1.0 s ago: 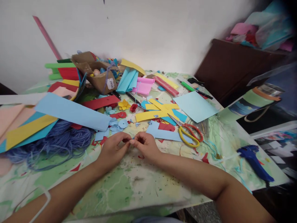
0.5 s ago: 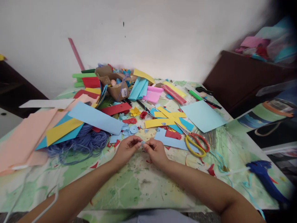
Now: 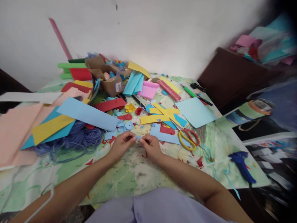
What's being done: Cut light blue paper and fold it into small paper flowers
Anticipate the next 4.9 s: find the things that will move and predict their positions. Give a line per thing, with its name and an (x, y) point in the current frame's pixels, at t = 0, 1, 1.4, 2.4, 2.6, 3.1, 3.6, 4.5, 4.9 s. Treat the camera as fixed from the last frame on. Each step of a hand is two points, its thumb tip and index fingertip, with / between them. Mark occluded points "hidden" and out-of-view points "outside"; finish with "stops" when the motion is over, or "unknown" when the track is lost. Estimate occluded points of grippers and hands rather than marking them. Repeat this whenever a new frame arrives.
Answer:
light blue paper flower: (138, 138) (138, 139) (139, 139) (137, 141) (138, 142) (142, 149) (130, 131) stops
left hand: (137, 138)/(136, 140) (137, 137)/(137, 134) (137, 138)/(138, 133) (138, 139)/(136, 131) (139, 141)/(137, 131) (141, 149)/(140, 141) (131, 131)/(128, 127) stops
right hand: (140, 140)/(141, 145) (136, 142)/(139, 147) (140, 138)/(143, 146) (140, 142)/(141, 146) (141, 140)/(143, 145) (146, 132)/(145, 137) (132, 124)/(132, 124) (134, 131)/(134, 134) (134, 130)/(133, 133)

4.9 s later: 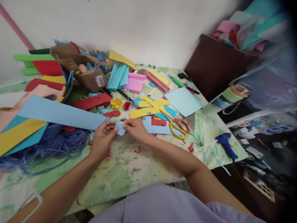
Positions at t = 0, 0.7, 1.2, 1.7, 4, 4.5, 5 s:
light blue paper flower: (121, 128) (119, 128) (119, 128) (120, 127) (127, 129) stops
right hand: (123, 126)/(122, 129) (123, 127)/(124, 132) (123, 127)/(125, 134) (151, 108)/(153, 107) (138, 136)/(135, 137) (139, 135)/(135, 133) (125, 137)/(124, 141)

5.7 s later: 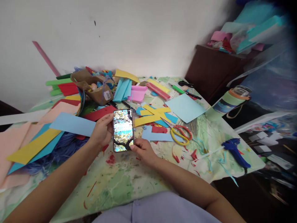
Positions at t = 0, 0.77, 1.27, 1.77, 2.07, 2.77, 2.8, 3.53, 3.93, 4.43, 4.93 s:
black smartphone: (123, 130) hidden hidden hidden (45, 124) stops
right hand: (130, 145)/(139, 150) (134, 141)/(133, 134) (140, 135)/(137, 133) (135, 139)/(133, 139) (133, 143)/(133, 144) (137, 142)/(136, 144) (137, 142)/(136, 145) (137, 143)/(139, 147) (136, 146)/(139, 150) (137, 147)/(138, 149) (145, 128)/(143, 125)

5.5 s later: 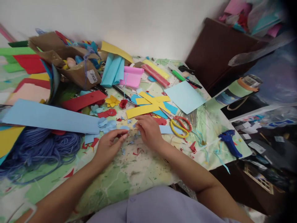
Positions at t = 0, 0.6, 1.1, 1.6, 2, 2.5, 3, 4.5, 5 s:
small folded light blue paper piece: hidden (130, 137) (130, 137) (131, 136) (131, 137) (128, 137) (130, 136) (136, 151) (135, 155)
left hand: (126, 135)/(128, 132) (130, 136)/(131, 133) (131, 136)/(129, 134) (130, 136)/(129, 133) (130, 138)/(129, 138) (127, 134)/(126, 132) (129, 136)/(127, 131) (135, 148)/(139, 146) (136, 152)/(141, 151)
right hand: (138, 125)/(135, 127) (132, 137)/(127, 134) (132, 137)/(130, 136) (134, 134)/(133, 135) (133, 135)/(132, 137) (130, 140)/(130, 144) (132, 139)/(133, 144) (135, 135)/(136, 121) (134, 126)/(132, 120)

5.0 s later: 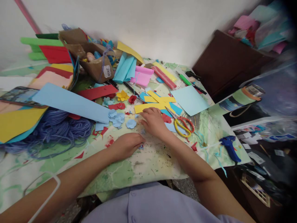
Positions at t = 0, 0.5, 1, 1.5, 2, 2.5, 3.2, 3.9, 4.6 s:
light blue paper flower: hidden hidden hidden (119, 125) (135, 130) (139, 134) stops
left hand: (142, 144)/(146, 144) (139, 144)/(147, 145) (140, 147)/(149, 145) (121, 126)/(121, 125) (135, 131)/(131, 132) (138, 131)/(136, 135) (140, 137)/(139, 137) (139, 137)/(141, 133) (140, 136)/(141, 132)
right hand: (141, 120)/(140, 115) (141, 116)/(140, 118) (137, 129)/(134, 127) (142, 126)/(137, 123) (136, 135)/(135, 131) (141, 131)/(141, 134) (140, 134)/(141, 133) stops

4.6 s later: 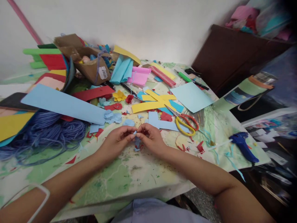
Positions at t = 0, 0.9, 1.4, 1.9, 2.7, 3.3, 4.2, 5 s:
left hand: (136, 135)/(138, 131) (135, 138)/(137, 135) (135, 134)/(133, 140) (135, 136)/(133, 135) (136, 135)/(135, 138) (135, 136)/(135, 138) (119, 120)/(122, 119) (115, 118)/(119, 115)
right hand: (136, 134)/(138, 134) (138, 131)/(138, 133) (136, 134)/(135, 134) (136, 138)/(134, 130) (136, 137)/(141, 142) (139, 131)/(141, 138) (133, 139)/(136, 135) (132, 123)/(130, 125)

